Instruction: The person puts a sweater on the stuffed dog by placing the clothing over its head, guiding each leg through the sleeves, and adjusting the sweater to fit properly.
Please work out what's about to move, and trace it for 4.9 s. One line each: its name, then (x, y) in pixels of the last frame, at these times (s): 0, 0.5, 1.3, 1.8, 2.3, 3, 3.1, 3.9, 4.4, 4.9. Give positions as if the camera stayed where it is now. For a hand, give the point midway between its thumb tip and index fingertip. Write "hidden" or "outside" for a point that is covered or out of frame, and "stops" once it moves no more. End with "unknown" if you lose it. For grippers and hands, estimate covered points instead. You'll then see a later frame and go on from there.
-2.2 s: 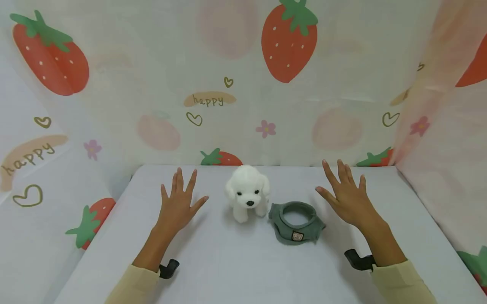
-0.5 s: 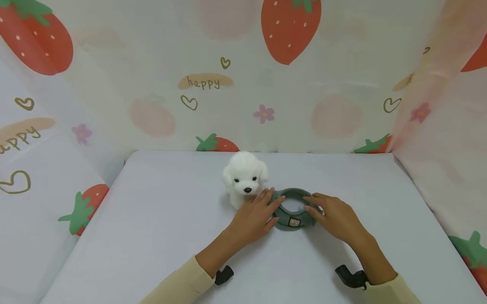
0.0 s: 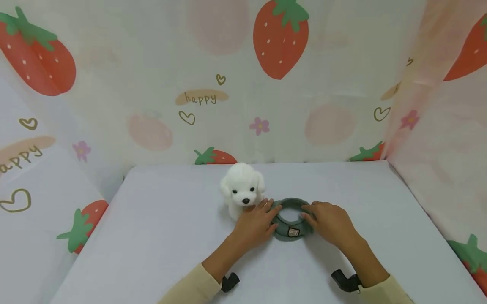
small green sweater: (291, 220) (292, 222) (291, 208) (270, 190) (243, 181) stops
left hand: (274, 211) (274, 213) (273, 205) (254, 192) (228, 178) (223, 176) (222, 176) (226, 176) (229, 178) (215, 165)
right hand: (295, 208) (297, 211) (302, 196) (283, 176) (259, 168) (259, 147) (270, 151) (257, 185) stops

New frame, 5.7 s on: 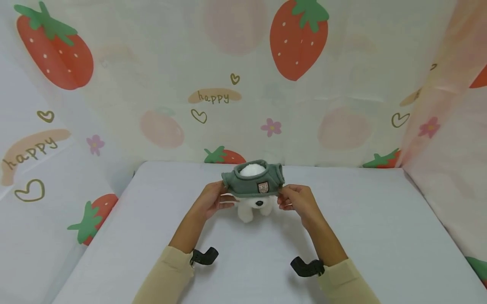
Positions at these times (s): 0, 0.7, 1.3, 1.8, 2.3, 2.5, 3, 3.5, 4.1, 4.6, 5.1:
small green sweater: (253, 181) (253, 185) (253, 197) (253, 197) (253, 199) (254, 200) (256, 202) (257, 204) (257, 207) (257, 207) (257, 201)
left hand: (231, 181) (233, 195) (237, 200) (218, 178) (242, 176) (240, 176) (239, 178) (239, 180) (238, 183) (239, 184) (235, 177)
right hand: (274, 191) (267, 197) (262, 212) (279, 187) (258, 178) (259, 178) (264, 177) (267, 180) (269, 185) (269, 187) (269, 175)

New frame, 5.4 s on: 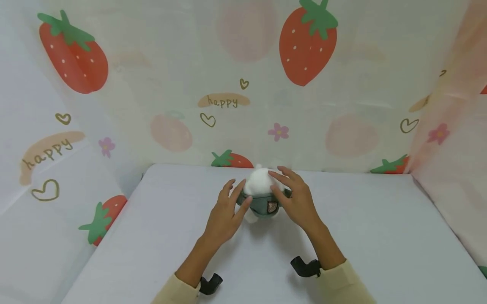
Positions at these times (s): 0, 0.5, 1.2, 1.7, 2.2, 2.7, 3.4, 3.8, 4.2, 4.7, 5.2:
white stuffed dog: (262, 194) (257, 193) (258, 198) (262, 195) (263, 195) (264, 201) (282, 222) (281, 221) (281, 221) (279, 223) (277, 226)
small green sweater: (263, 204) (258, 203) (259, 214) (262, 213) (264, 212) (266, 214) (282, 211) (285, 207) (285, 206) (278, 202) (276, 202)
left hand: (245, 186) (254, 215) (252, 231) (237, 205) (248, 190) (251, 190) (260, 197) (255, 201) (258, 207) (260, 200) (260, 201)
right hand: (266, 178) (259, 178) (259, 176) (276, 175) (274, 185) (269, 186) (287, 205) (291, 207) (293, 197) (271, 195) (267, 197)

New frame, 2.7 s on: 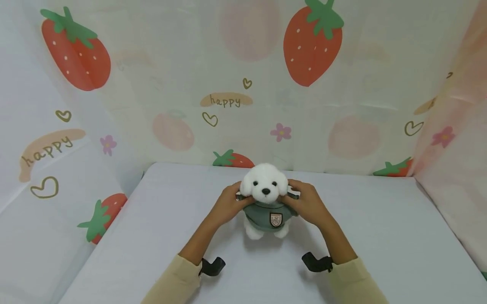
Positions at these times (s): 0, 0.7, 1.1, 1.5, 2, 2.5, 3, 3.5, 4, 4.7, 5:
white stuffed dog: (266, 202) (283, 224) (282, 222) (283, 223) (281, 225) (278, 228) (275, 228) (273, 229) (273, 229) (278, 224) (279, 226)
small green sweater: (267, 215) (284, 213) (287, 209) (287, 208) (279, 203) (277, 204) (271, 201) (271, 203) (271, 203) (274, 205) (273, 207)
left hand: (253, 190) (261, 198) (257, 202) (259, 208) (261, 202) (262, 203) (259, 202) (259, 206) (259, 206) (256, 195) (260, 198)
right hand: (271, 187) (289, 207) (293, 209) (295, 198) (273, 196) (269, 198) (265, 201) (267, 202) (266, 204) (270, 195) (263, 196)

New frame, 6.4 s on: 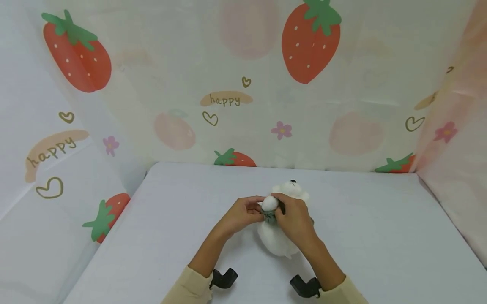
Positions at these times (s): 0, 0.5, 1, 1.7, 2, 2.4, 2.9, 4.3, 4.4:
small green sweater: (273, 212) (274, 211) (280, 206) (277, 200) (273, 203) (269, 207) (276, 204) stops
right hand: (269, 198) (264, 200) (287, 200) (277, 200) (272, 205) (267, 208) (269, 193) (279, 196) (278, 197)

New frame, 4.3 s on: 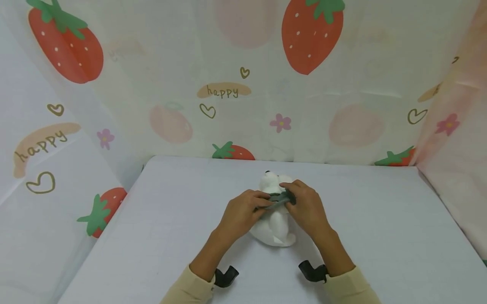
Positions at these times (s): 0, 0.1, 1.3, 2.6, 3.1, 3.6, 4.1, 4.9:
white stuffed dog: (274, 213) (274, 213) (276, 212) (280, 211) (281, 211) (287, 210) (291, 211) (292, 210)
small green sweater: (278, 200) (278, 200) (278, 207) (277, 205) (280, 203) (287, 202) (291, 204) (293, 202)
right hand: (278, 191) (277, 192) (280, 201) (280, 198) (289, 194) (294, 186) (294, 193) (299, 195)

